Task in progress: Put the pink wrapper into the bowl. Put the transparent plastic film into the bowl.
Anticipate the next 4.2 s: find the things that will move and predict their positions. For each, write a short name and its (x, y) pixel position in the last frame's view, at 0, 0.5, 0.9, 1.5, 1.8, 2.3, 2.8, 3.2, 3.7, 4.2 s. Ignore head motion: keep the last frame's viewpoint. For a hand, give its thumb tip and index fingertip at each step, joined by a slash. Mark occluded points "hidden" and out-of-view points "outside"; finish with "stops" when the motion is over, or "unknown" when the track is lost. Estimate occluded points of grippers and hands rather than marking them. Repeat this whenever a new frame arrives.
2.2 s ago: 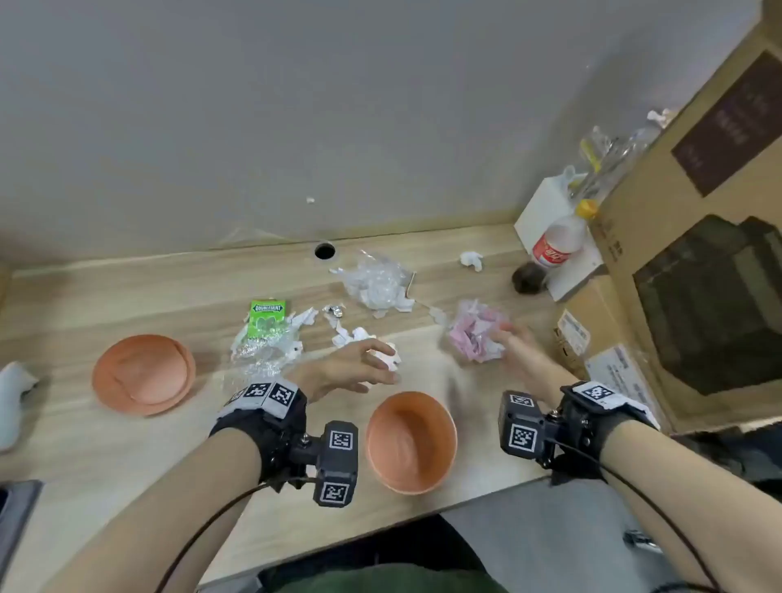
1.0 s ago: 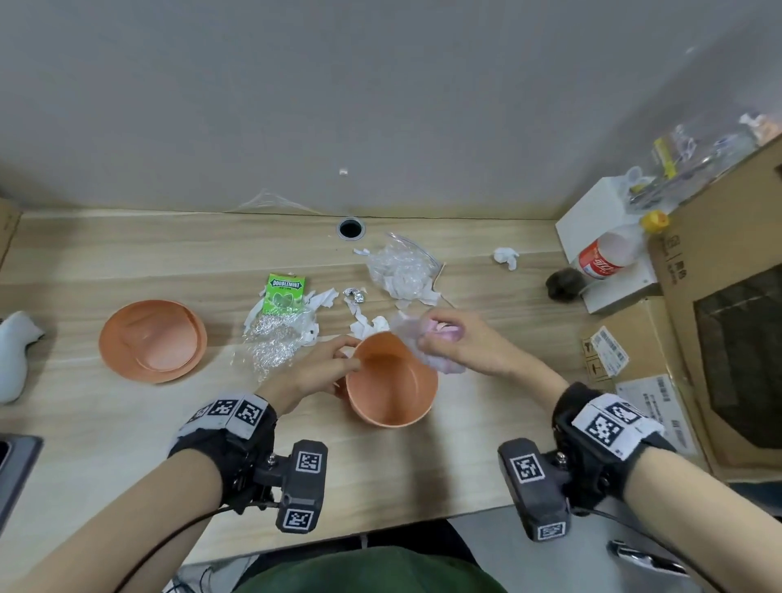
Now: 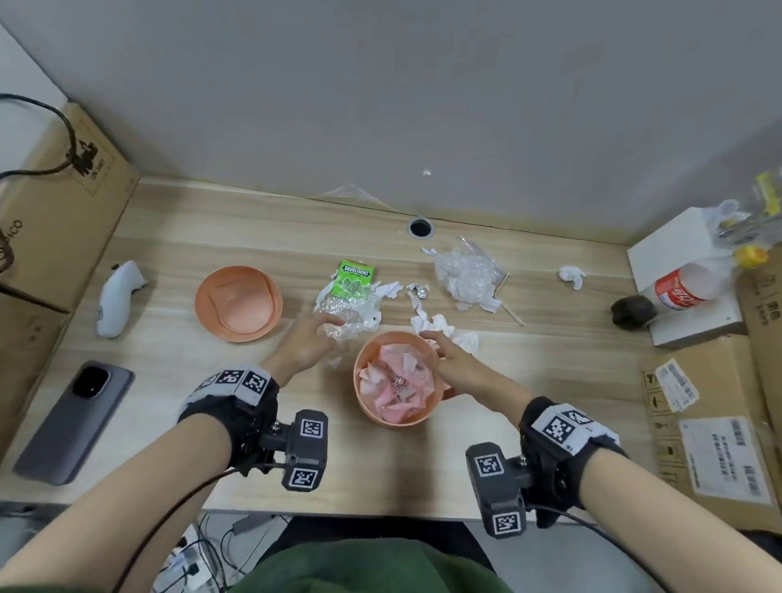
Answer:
orange bowl: (398, 379) (394, 381) (394, 381) (394, 379) (398, 378) (398, 352) (401, 349) (397, 349) (393, 356) (394, 370)
transparent bubble film: (349, 319) (357, 327) (390, 269) (392, 373) (397, 383) (397, 355) (393, 353) (393, 353) hidden hidden
crumpled clear plastic film: (468, 274) (468, 274) (468, 274) (468, 274) (468, 274) (468, 274) (458, 265) (459, 304) (407, 348) (391, 373)
left hand: (336, 341)/(344, 325) (322, 343)/(330, 336) (366, 299)/(380, 299) (367, 362)/(369, 349) (371, 358)/(376, 345) (365, 339)/(370, 322) (372, 333)/(377, 319) (370, 332)/(371, 320) (377, 330)/(377, 323) (369, 358)/(361, 351)
right hand: (418, 351)/(417, 332) (452, 339)/(442, 340) (380, 280)/(379, 256) (427, 361)/(408, 368) (379, 389)/(390, 397) (399, 342)/(388, 344) (455, 275)/(455, 251) (464, 303)/(455, 300) (415, 344)/(408, 338) (367, 402)/(367, 369)

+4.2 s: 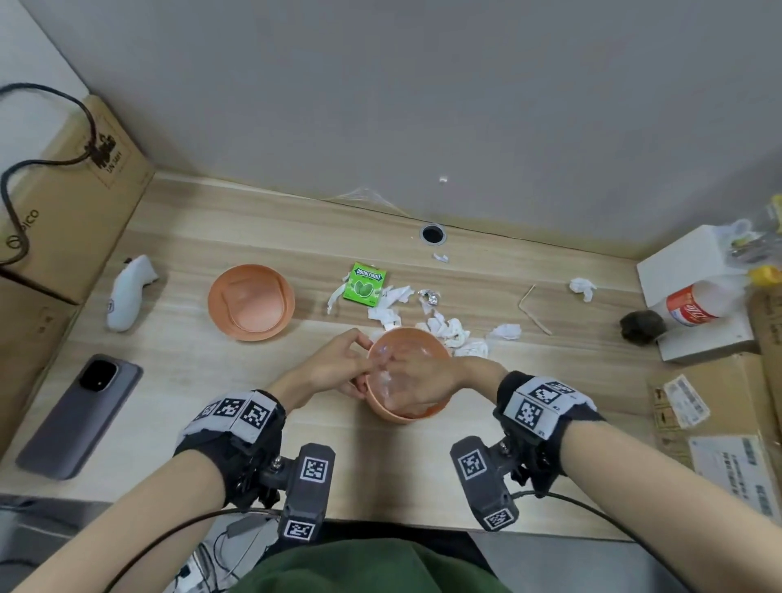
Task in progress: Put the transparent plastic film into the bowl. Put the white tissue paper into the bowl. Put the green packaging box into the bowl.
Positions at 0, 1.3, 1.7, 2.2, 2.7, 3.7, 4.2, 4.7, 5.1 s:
orange bowl: (408, 375) (414, 365) (415, 363) (428, 363) (355, 348) (333, 348) (365, 333) (364, 342) (344, 340)
crumpled clear plastic film: (403, 378) (346, 340) stops
green packaging box: (364, 284) (364, 284) (364, 284) (364, 284) (364, 284) (439, 306) (388, 268) (360, 338) (328, 316)
white tissue piece: (506, 331) (504, 338) (482, 346) (446, 328) (332, 342) stops
left hand: (383, 362)/(374, 355) (377, 354)/(390, 331) (377, 353)/(391, 330) (396, 353)/(402, 330) (316, 348)/(323, 321) (298, 351)/(304, 328) (334, 336)/(335, 313) (338, 346)/(337, 324) (310, 345)/(314, 320)
right hand: (380, 407)/(379, 373) (484, 357)/(502, 327) (480, 358)/(488, 338) (433, 345)/(429, 323) (426, 326)/(421, 317) (437, 327)/(436, 299) (388, 297)/(393, 252) (376, 362)/(346, 331) (350, 330)/(320, 302)

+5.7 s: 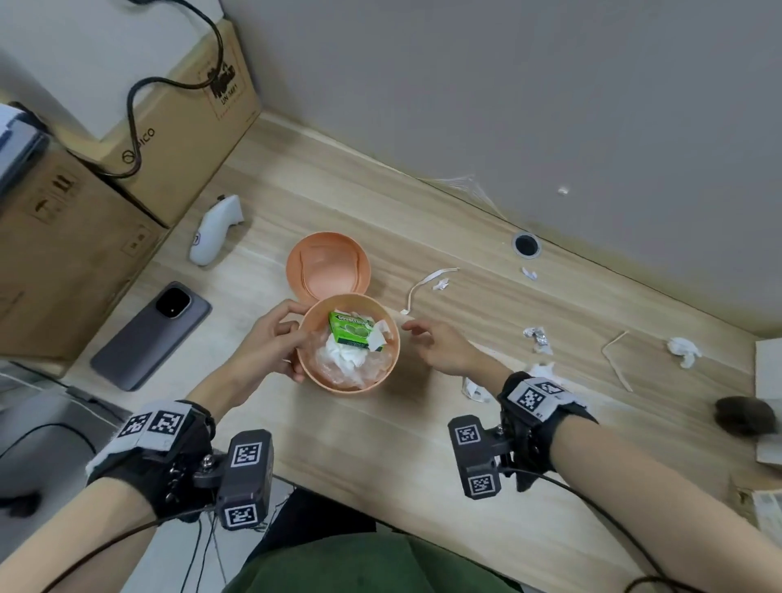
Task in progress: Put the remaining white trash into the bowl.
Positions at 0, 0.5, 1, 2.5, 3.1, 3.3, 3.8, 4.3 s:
orange bowl: (349, 344) (335, 356) (358, 344) (435, 336) (447, 341) (455, 347) (448, 349) (459, 341)
crumpled white tissue: (474, 390) (474, 390) (474, 390) (475, 369) (511, 296) (457, 342) (438, 365) (454, 350)
white paper strip: (425, 281) (425, 282) (435, 306) (442, 309) (442, 309) (442, 309) hidden hidden
left hand: (321, 341)/(321, 322) (301, 355)/(306, 333) (328, 342)/(329, 322) (411, 329)/(407, 309) (426, 336)/(419, 313) (434, 338)/(429, 317) (424, 342)/(419, 316) (429, 333)/(428, 308)
right hand: (421, 346)/(407, 327) (409, 312)/(416, 289) (430, 322)/(455, 297) (465, 394)/(472, 348) (507, 298)/(512, 289) (461, 334)/(455, 320) (435, 337)/(425, 334) (519, 303)/(495, 300)

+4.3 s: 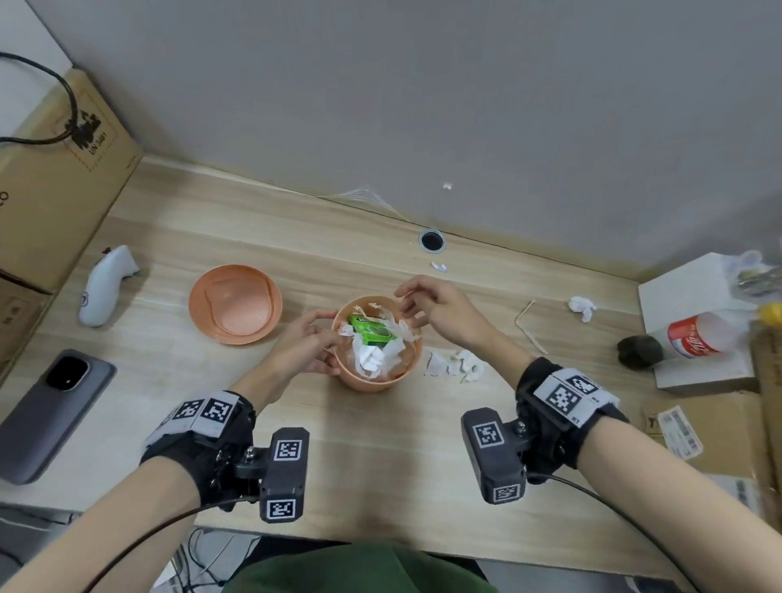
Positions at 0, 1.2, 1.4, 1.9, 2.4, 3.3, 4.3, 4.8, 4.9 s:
orange bowl: (376, 344) (395, 326) (392, 332) (390, 332) (370, 341) (359, 344) (373, 342) (396, 335) (406, 332)
small foil scrap: hidden (453, 317) (448, 318) (453, 290) hidden hidden hidden hidden hidden
crumpled white paper: (466, 364) (466, 364) (466, 364) (466, 364) (466, 364) (466, 364) (450, 326) (373, 312) (373, 312)
left hand: (345, 342)/(342, 318) (360, 321)/(365, 301) (357, 326)/(363, 306) (354, 329)/(360, 308) (336, 334)/(341, 316) (324, 336)/(326, 317) (341, 334)/(344, 317) (365, 324)/(370, 308) (374, 320)/(380, 304)
right hand: (421, 296)/(399, 298) (464, 332)/(454, 306) (455, 335)/(439, 305) (440, 298)/(440, 292) (452, 309)/(438, 300) (391, 310)/(388, 309) (443, 333)/(445, 318) (481, 307)/(472, 297) (515, 327)/(506, 319)

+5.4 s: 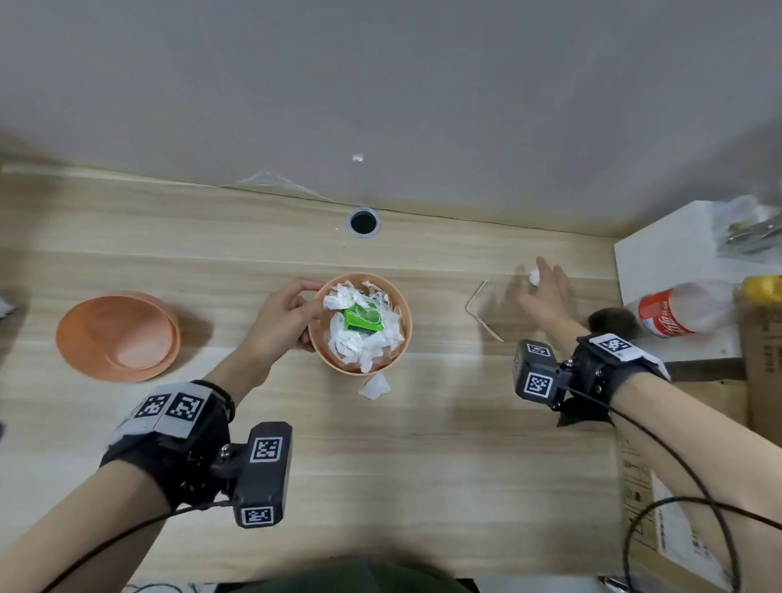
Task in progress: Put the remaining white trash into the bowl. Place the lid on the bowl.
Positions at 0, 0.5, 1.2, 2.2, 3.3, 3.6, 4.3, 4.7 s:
orange bowl: (360, 324) (343, 334) (273, 395) (296, 394) (292, 371) (266, 377) stops
orange lid: (119, 336) (119, 336) (119, 336) (119, 336) (122, 341) (134, 336) (264, 251) (279, 314)
small white tissue wad: (535, 276) (455, 324) (365, 396) (274, 392) hidden hidden hidden hidden
thin bent twist tie: (474, 311) (463, 313) hidden (234, 397) hidden hidden hidden hidden
left hand: (326, 311)/(333, 293) (301, 332)/(313, 308) (216, 416)/(218, 385) (242, 402)/(246, 371) (120, 367)/(120, 378) (113, 364)/(79, 353) (187, 273)/(189, 237) (164, 284)/(207, 292)
right hand: (513, 287)/(539, 260) (434, 358)/(446, 305) (372, 398)/(364, 389) (290, 389)/(278, 354) (300, 343)/(307, 341) (271, 368)/(280, 348) (330, 239)/(294, 262) (267, 320)/(288, 283)

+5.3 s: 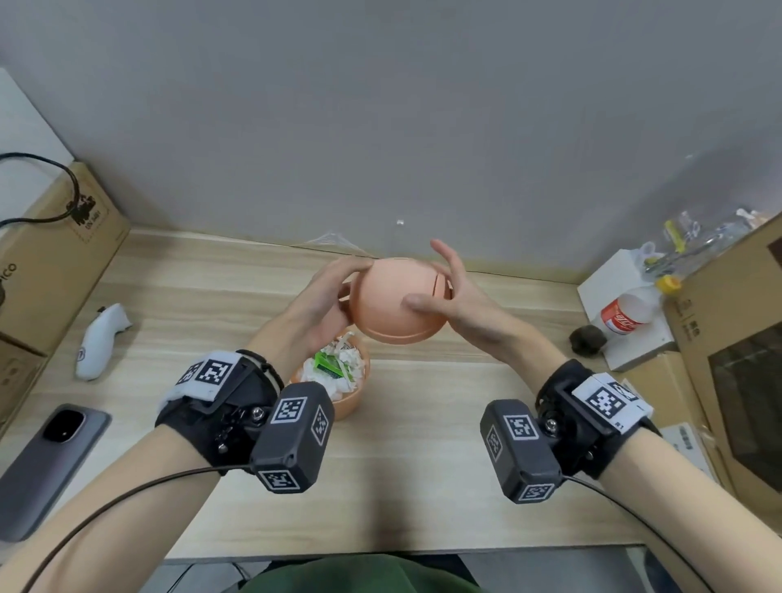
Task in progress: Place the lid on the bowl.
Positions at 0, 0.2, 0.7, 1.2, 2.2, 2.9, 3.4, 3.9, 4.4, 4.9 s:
orange bowl: (334, 374) (334, 374) (334, 374) (334, 374) (391, 371) (394, 369) (395, 376) (395, 374) (396, 374) (414, 349)
orange lid: (397, 300) (405, 301) (402, 261) (419, 314) (396, 329) (397, 324) (399, 330) (401, 330) (406, 330) (428, 300)
left hand: (374, 261)/(376, 267) (384, 263)/(391, 270) (414, 286)/(396, 246) (293, 311)/(297, 297) (364, 334)/(364, 343) (370, 335)/(365, 330) (374, 341)/(370, 321) (375, 342)/(374, 320) (377, 340)/(375, 314) (413, 341)/(412, 272)
right hand: (402, 298)/(423, 244) (410, 310)/(434, 243) (436, 250)/(389, 281) (430, 296)/(429, 309) (392, 310)/(409, 291) (393, 312)/(405, 293) (396, 315)/(400, 301) (398, 327)/(407, 298) (410, 336)/(432, 307) (441, 295)/(445, 280)

